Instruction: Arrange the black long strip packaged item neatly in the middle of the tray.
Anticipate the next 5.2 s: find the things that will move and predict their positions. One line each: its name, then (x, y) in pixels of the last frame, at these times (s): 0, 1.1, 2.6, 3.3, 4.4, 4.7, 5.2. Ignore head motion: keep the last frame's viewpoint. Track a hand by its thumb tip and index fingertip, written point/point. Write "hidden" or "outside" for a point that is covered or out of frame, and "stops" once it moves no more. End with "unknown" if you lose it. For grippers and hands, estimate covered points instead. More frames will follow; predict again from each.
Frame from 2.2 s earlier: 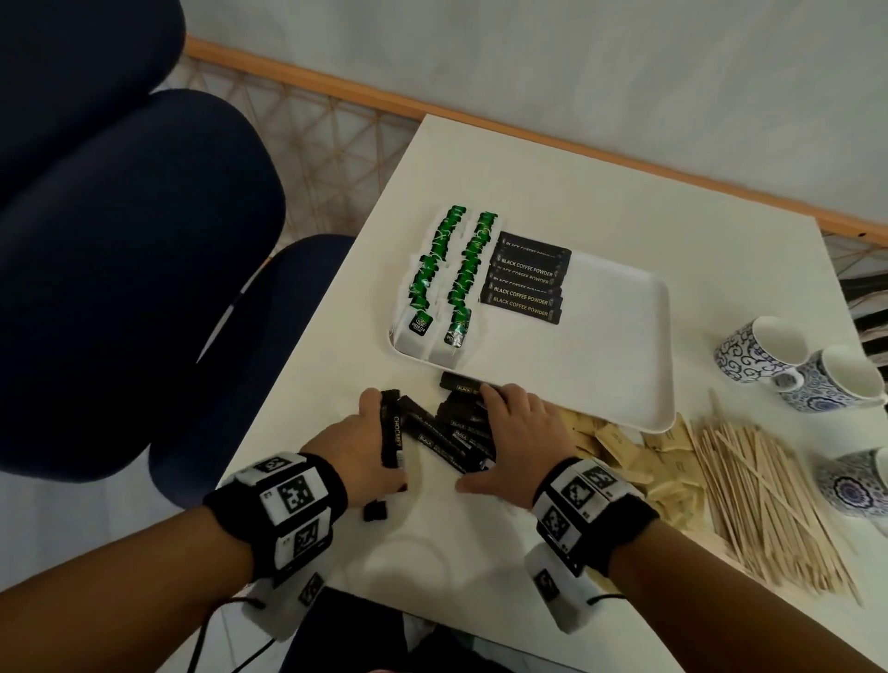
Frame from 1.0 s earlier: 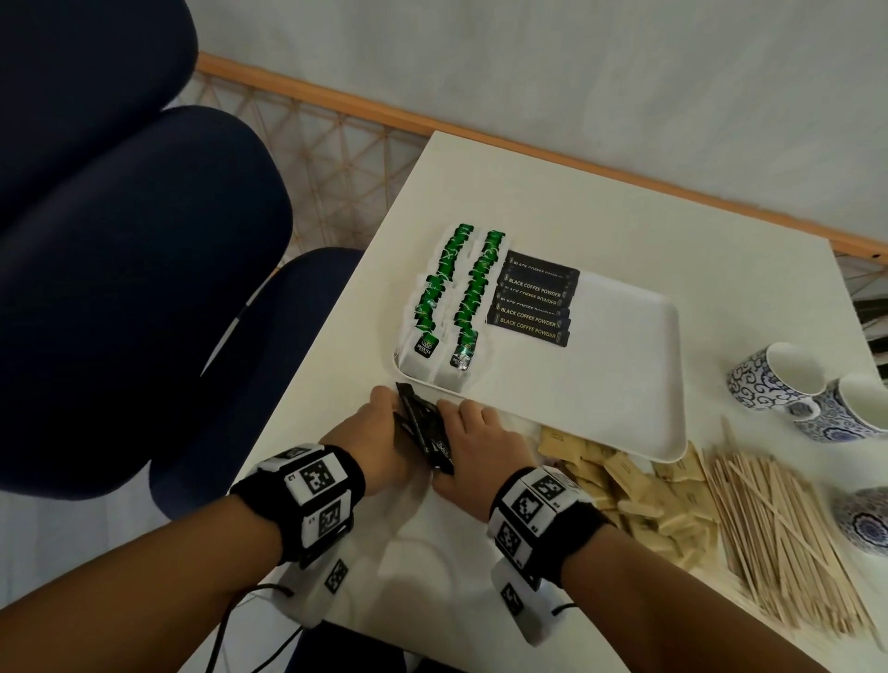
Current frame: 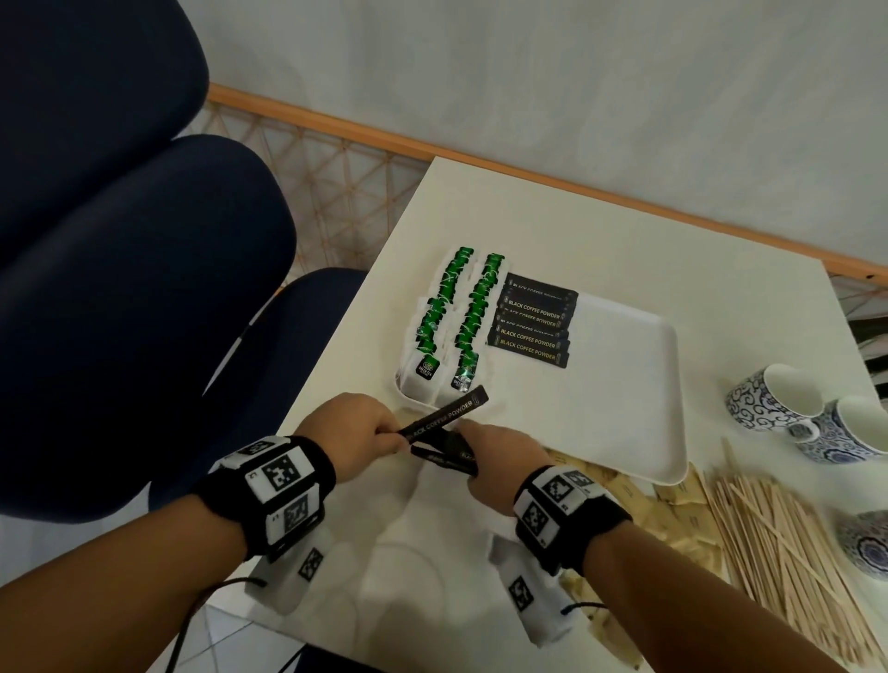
bunch of black coffee stick sachets: (443, 438) (515, 365) (478, 318) (463, 312) (465, 317) (464, 320) (467, 326)
black coffee stick sachet: hidden hidden (525, 328) (515, 350) (519, 353) hidden hidden
black coffee stick sachet: hidden hidden hidden hidden (538, 346) (520, 363) (518, 360)
left hand: (407, 436)/(392, 450) (525, 383)/(537, 359) (507, 315)/(503, 305) (485, 304)/(483, 300) (488, 312)/(489, 302) (488, 312)/(491, 302) (492, 313)/(490, 311)
right hand: (474, 464)/(454, 443) (501, 333)/(485, 337) (535, 347)/(532, 337) (533, 347)/(526, 345) (553, 350)/(542, 343) (538, 361)/(527, 356) (525, 351)/(524, 348)

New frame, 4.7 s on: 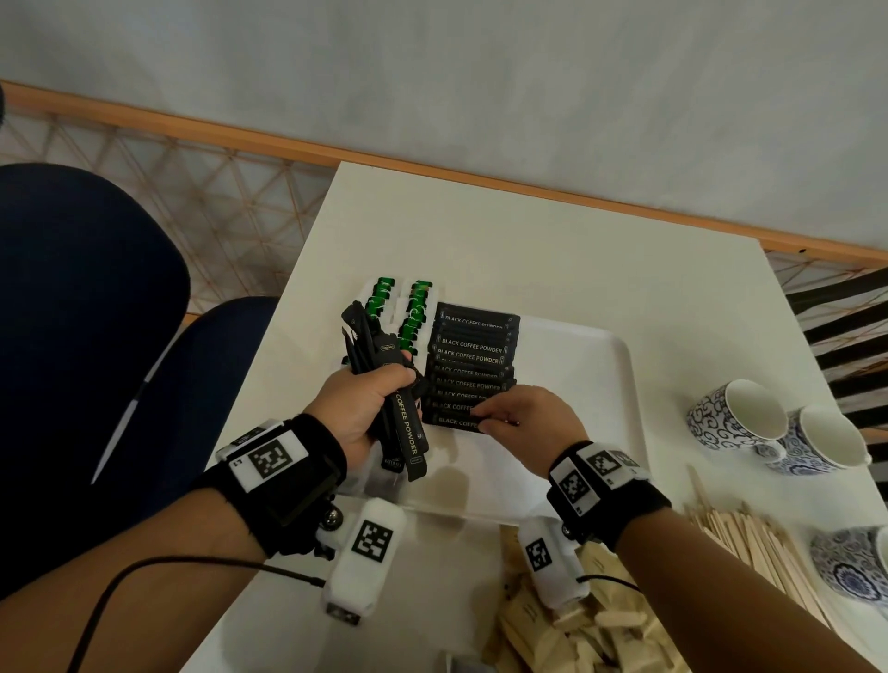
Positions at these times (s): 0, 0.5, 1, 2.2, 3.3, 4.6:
bunch of black coffee stick sachets: (386, 389) (390, 396) (409, 404) (381, 393) stops
black coffee stick sachet: hidden (417, 371) (441, 381) (460, 429) (464, 435) hidden
black coffee stick sachet: hidden hidden hidden hidden (471, 414) (463, 441)
left hand: (414, 375)/(416, 360) (419, 375)/(417, 372) (438, 391)/(438, 380) (406, 370)/(404, 368) (405, 357)/(407, 369) (418, 370)/(420, 362)
right hand: (482, 417)/(469, 411) (466, 406)/(465, 400) (464, 376)/(454, 378) (483, 421)/(474, 417) (497, 420)/(483, 413) (462, 401)/(454, 398)

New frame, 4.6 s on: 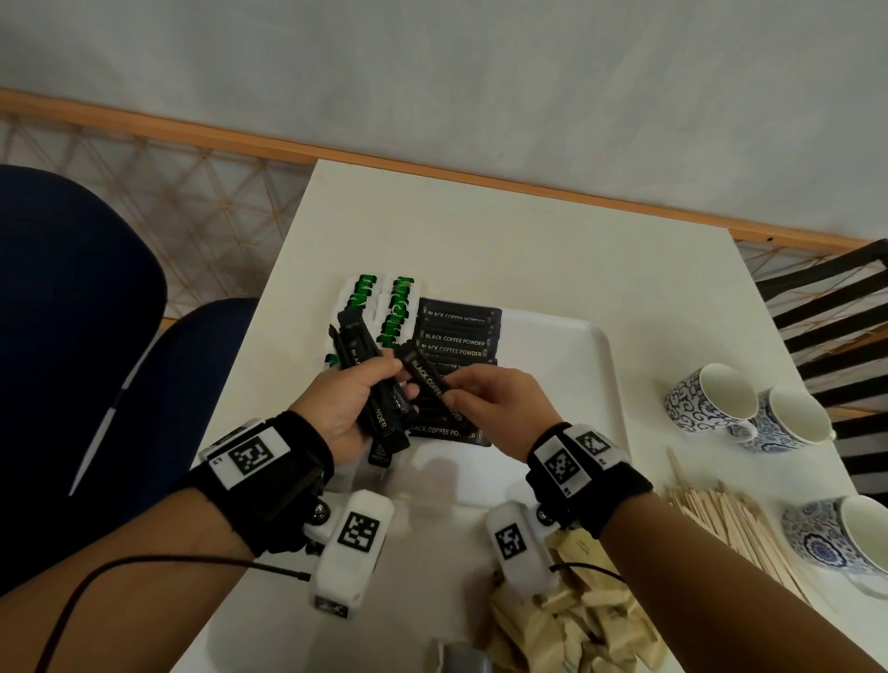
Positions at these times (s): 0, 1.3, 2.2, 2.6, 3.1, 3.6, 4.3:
bunch of black coffee stick sachets: (369, 383) (368, 395) (366, 389) (363, 391) (383, 404) (348, 400) (352, 412)
black coffee stick sachet: (431, 380) (451, 440) hidden hidden hidden hidden hidden
black coffee stick sachet: hidden (414, 388) (448, 448) stops
black coffee stick sachet: hidden hidden (405, 407) (420, 389) (439, 427) (423, 442) (452, 443)
left hand: (402, 364)/(404, 356) (407, 382)/(409, 373) (398, 371)/(399, 371) (398, 379)/(398, 377) (420, 391)/(420, 378) (382, 384)/(380, 374) (386, 395)/(384, 387)
right hand: (447, 394)/(438, 391) (460, 386)/(459, 399) (456, 438)/(448, 434) (457, 427)/(464, 427) (457, 410)/(453, 409) (457, 435)/(444, 422) (479, 418)/(467, 413)

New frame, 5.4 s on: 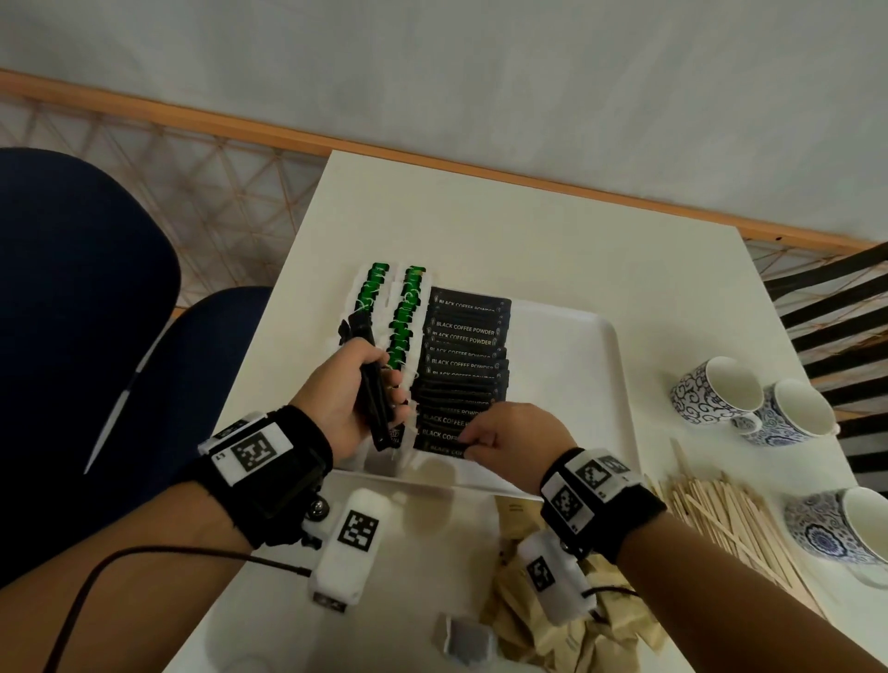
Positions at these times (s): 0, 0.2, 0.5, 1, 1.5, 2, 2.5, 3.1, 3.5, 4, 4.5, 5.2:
bunch of black coffee stick sachets: (370, 382) (374, 379) (378, 388) (399, 410) (389, 391) (374, 403) (389, 413) hidden hidden hidden hidden hidden
black coffee stick sachet: hidden hidden (404, 368) (433, 379) (454, 455) (455, 450) (455, 450) hidden hidden hidden hidden hidden
black coffee stick sachet: hidden hidden hidden hidden hidden (431, 392) (459, 400) (458, 463) (459, 467) (459, 467) (459, 467) hidden
black coffee stick sachet: hidden hidden hidden hidden hidden hidden hidden (403, 407) (434, 407) (451, 419) (464, 430) (466, 475)
left hand: (384, 351)/(390, 360) (393, 353)/(400, 356) (404, 366)/(412, 356) (432, 385)/(439, 384) (393, 352)/(407, 353) (405, 369)/(405, 369) (414, 366)/(423, 377) (401, 374)/(404, 373) (413, 404)/(408, 383) (432, 409)/(426, 393) (461, 436)/(479, 427) (452, 458)/(461, 449)
right hand: (466, 440)/(454, 435) (459, 431)/(454, 424) (462, 423)/(458, 416) (446, 397)/(439, 389) (473, 445)/(466, 443) (463, 434)/(469, 431) (469, 401)/(454, 400) (459, 448)/(459, 449) (488, 414)/(464, 419) (476, 433)/(466, 428) (484, 410)/(482, 384) (492, 469)/(489, 468)

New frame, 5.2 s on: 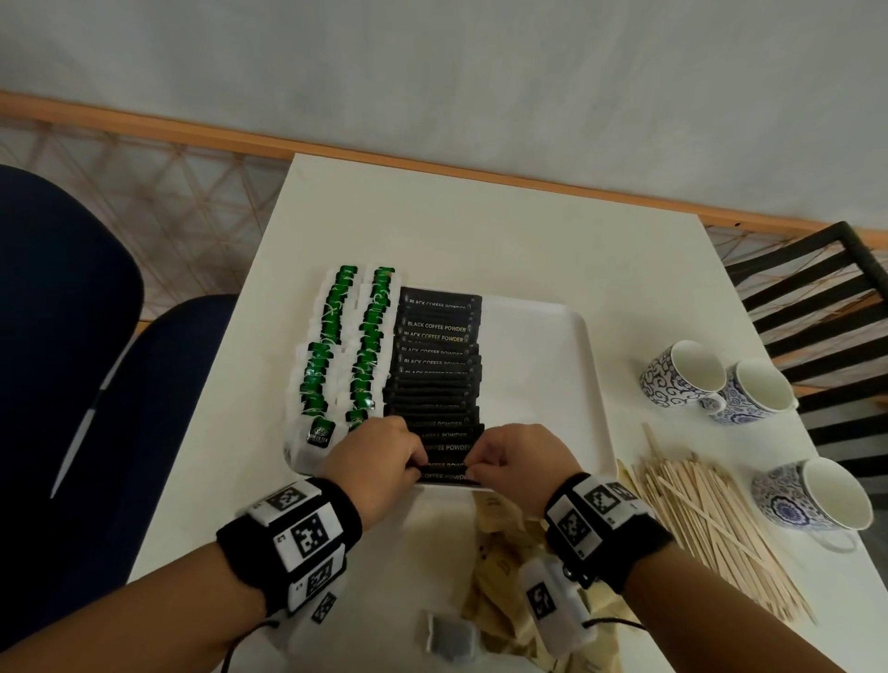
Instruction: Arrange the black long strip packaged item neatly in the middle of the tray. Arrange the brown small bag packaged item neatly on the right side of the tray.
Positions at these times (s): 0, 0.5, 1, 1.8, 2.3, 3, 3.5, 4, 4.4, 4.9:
white tea bag with green label: (451, 636) (451, 636) (451, 636) hidden hidden (458, 639) (456, 631) (512, 566) (486, 524) (463, 533)
left hand: (427, 457)/(436, 448) (410, 448)/(430, 445) (456, 437)/(457, 369) (456, 413)/(450, 355) (456, 412)/(454, 352) (476, 664)/(478, 584) (460, 643)/(457, 618) (512, 550)/(513, 553) (484, 495)/(499, 518) (478, 512)/(490, 542)
right hand: (467, 466)/(464, 465) (473, 447)/(475, 423) (489, 437)/(484, 391) (498, 373)/(496, 334) (497, 364)/(491, 328) (590, 603)/(594, 517) (583, 609)/(581, 525) (510, 597)/(488, 538) (493, 542)/(490, 506) (475, 550)/(472, 532)

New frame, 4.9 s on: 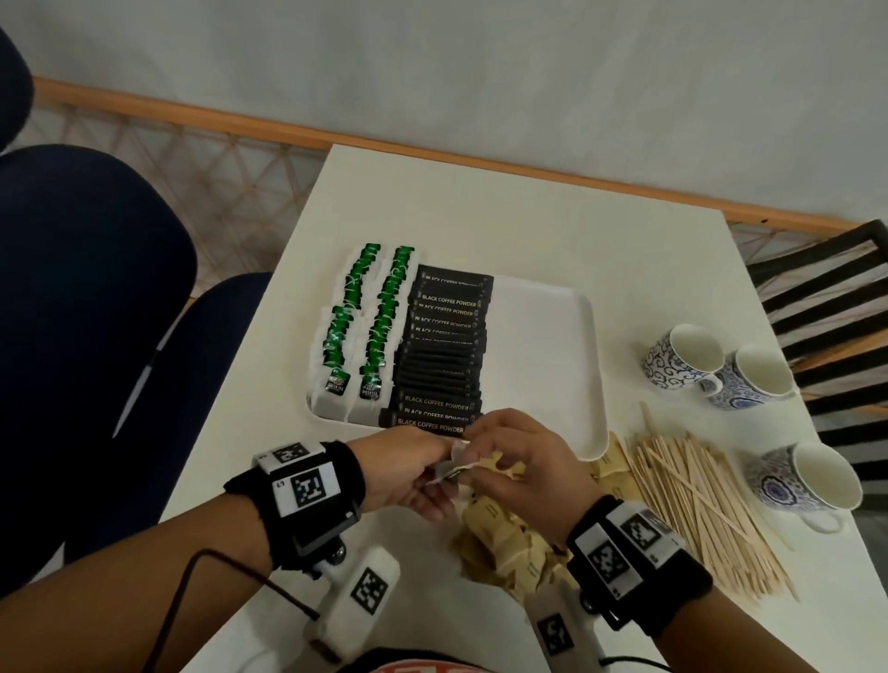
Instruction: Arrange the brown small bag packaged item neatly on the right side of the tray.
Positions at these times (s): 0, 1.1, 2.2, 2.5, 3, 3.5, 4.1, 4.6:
white tea bag with green label: (451, 466) (357, 394) (329, 383) (331, 382) (329, 384) (341, 387) (329, 392) (336, 381)
left hand: (466, 451)/(474, 475) (366, 409)/(340, 412) (345, 404)/(331, 391) (346, 403)/(338, 390) (343, 409)/(329, 396) (337, 412)/(312, 406) (346, 384)/(312, 378) (422, 436)/(414, 423)
right hand: (458, 475)/(456, 460) (547, 477)/(538, 471) (555, 476)/(541, 460) (558, 472)/(543, 456) (562, 474)/(548, 458) (558, 479)/(546, 475) (560, 478)/(547, 463) (574, 493)/(566, 474)

